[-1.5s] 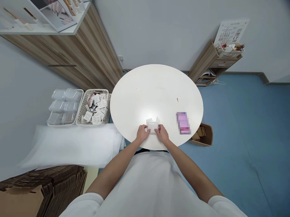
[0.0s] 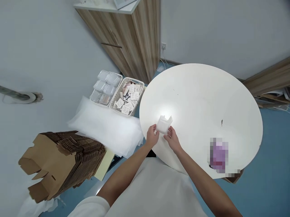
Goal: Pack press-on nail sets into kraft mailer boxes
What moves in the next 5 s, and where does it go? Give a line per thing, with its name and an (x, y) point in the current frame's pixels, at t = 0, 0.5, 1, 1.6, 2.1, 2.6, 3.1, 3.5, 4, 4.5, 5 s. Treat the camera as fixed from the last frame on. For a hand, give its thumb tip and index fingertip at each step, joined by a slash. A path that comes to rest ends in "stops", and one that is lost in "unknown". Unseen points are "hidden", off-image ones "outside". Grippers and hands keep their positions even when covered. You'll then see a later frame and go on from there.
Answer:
white foam-wrapped nail set: (164, 125) (151, 103) stops
kraft mailer box with white label: (48, 166) (48, 166) (48, 166) (48, 166) (48, 166) (48, 166) (51, 164) (54, 163) (42, 165) (47, 164) (32, 169)
left hand: (158, 131)/(156, 125) (148, 113)/(148, 106) (149, 115)/(149, 108) (144, 139)/(148, 135) (129, 164)/(131, 158) (64, 202)/(61, 195) (55, 189)/(57, 183) (56, 190)/(55, 181) (47, 193)/(56, 183) (48, 190)/(58, 186) (30, 208)/(45, 194)
right hand: (165, 135)/(170, 126) (149, 114)/(154, 104) (149, 115)/(155, 104) (158, 137)/(161, 129) (145, 151)/(143, 146) (88, 171)/(84, 169) (68, 160)/(60, 152) (65, 154)/(68, 151) (47, 160)/(52, 157) (62, 176)/(67, 172) unknown

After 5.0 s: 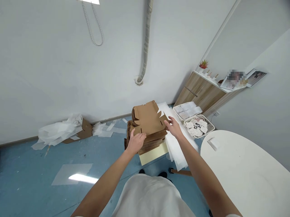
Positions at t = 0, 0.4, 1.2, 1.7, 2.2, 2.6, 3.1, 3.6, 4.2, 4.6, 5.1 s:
kraft mailer box with white label: (149, 119) (158, 121) (254, 193) (239, 192) (239, 193) (237, 190) (235, 190) (235, 190) (232, 186) (229, 181) (229, 181)
left hand: (144, 137)/(147, 138) (154, 144)/(151, 136) (236, 181)/(234, 176) (227, 180)/(226, 175) (225, 194)/(229, 192) (223, 186)/(224, 193) (226, 186)/(229, 190) (227, 186)/(242, 186) (220, 182)/(221, 167) (214, 169)/(215, 166) (221, 175)/(219, 169)

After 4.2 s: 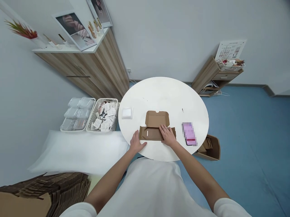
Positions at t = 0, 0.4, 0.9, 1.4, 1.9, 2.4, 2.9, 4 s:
left hand: (146, 142)/(140, 129) (139, 136)/(139, 131) (143, 136)/(141, 132) (142, 133)/(141, 132) (141, 132)/(142, 131) (141, 131)/(142, 133) (144, 133)/(143, 131) (158, 146)/(156, 128)
right hand: (163, 140)/(159, 127) (160, 140)/(156, 126) (158, 141)/(154, 127) (156, 142)/(153, 126) (157, 143)/(153, 126) (156, 146)/(152, 129) (159, 143)/(155, 128) (176, 137)/(175, 130)

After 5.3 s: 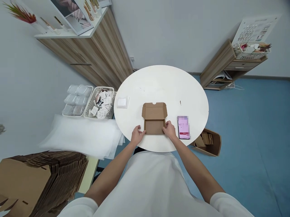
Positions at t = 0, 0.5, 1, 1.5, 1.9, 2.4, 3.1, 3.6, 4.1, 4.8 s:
white foam-wrapped nail set: (122, 102) (122, 102) (122, 102) (122, 102) (122, 102) (123, 103) (136, 119) (157, 120) (155, 121) (154, 120)
kraft mailer box with white label: (155, 119) (156, 119) (157, 115) (157, 113) stops
left hand: (145, 131)/(141, 126) (145, 130)/(144, 128) (147, 127)/(147, 124) (142, 128)/(141, 125) (119, 114)/(118, 110) (120, 106)/(121, 103) (132, 121)/(131, 117) (152, 123)/(151, 119) (154, 127)/(153, 123) (142, 109)/(143, 110)
right hand: (165, 129)/(166, 125) (164, 129)/(167, 126) (164, 131)/(167, 125) (165, 132)/(170, 126) (128, 115)/(131, 111) (126, 105)/(129, 103) (140, 122)/(142, 118) (161, 124)/(161, 120) (160, 126)/(158, 124) (175, 112)/(172, 114)

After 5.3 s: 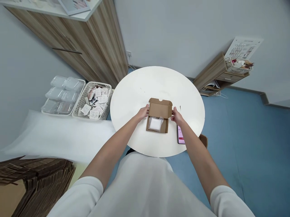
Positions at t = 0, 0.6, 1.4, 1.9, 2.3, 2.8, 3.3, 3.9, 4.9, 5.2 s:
kraft mailer box with white label: (159, 116) (159, 123) (158, 128) (157, 129) (160, 129) (160, 128) (159, 124) (159, 125) stops
left hand: (148, 105)/(151, 108) (143, 117)/(149, 118) (150, 129)/(146, 124) (148, 132)/(146, 128) (152, 132)/(151, 131) (151, 130)/(151, 124) (150, 123)/(149, 118) (150, 129)/(150, 121) stops
right hand: (175, 108)/(168, 110) (174, 130)/(170, 119) (170, 131)/(171, 130) (167, 134)/(168, 132) (172, 131)/(169, 131) (173, 124)/(170, 126) (171, 121)/(171, 126) (172, 120)/(170, 125) (172, 122)/(173, 128) (172, 124)/(172, 129)

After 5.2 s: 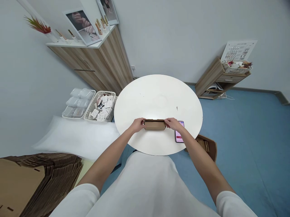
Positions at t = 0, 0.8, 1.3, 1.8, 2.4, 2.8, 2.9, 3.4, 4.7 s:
kraft mailer box with white label: (155, 125) (155, 125) (155, 126) (155, 127) (155, 127) (154, 127) (154, 126) (154, 130) (161, 129)
left hand: (146, 126)/(147, 121) (146, 127)/(146, 121) (144, 122)/(146, 121) (145, 122)/(146, 124) (146, 125)/(144, 122) (147, 128)/(146, 126) (146, 128)/(146, 125) (147, 135)/(143, 129) (150, 129)/(151, 120)
right hand: (165, 121)/(166, 126) (166, 123)/(167, 127) (166, 124)/(163, 121) (165, 121)/(163, 126) (166, 123)/(165, 120) (165, 126)/(164, 123) (165, 126)/(164, 123) (163, 135)/(164, 130) (168, 137)/(172, 131)

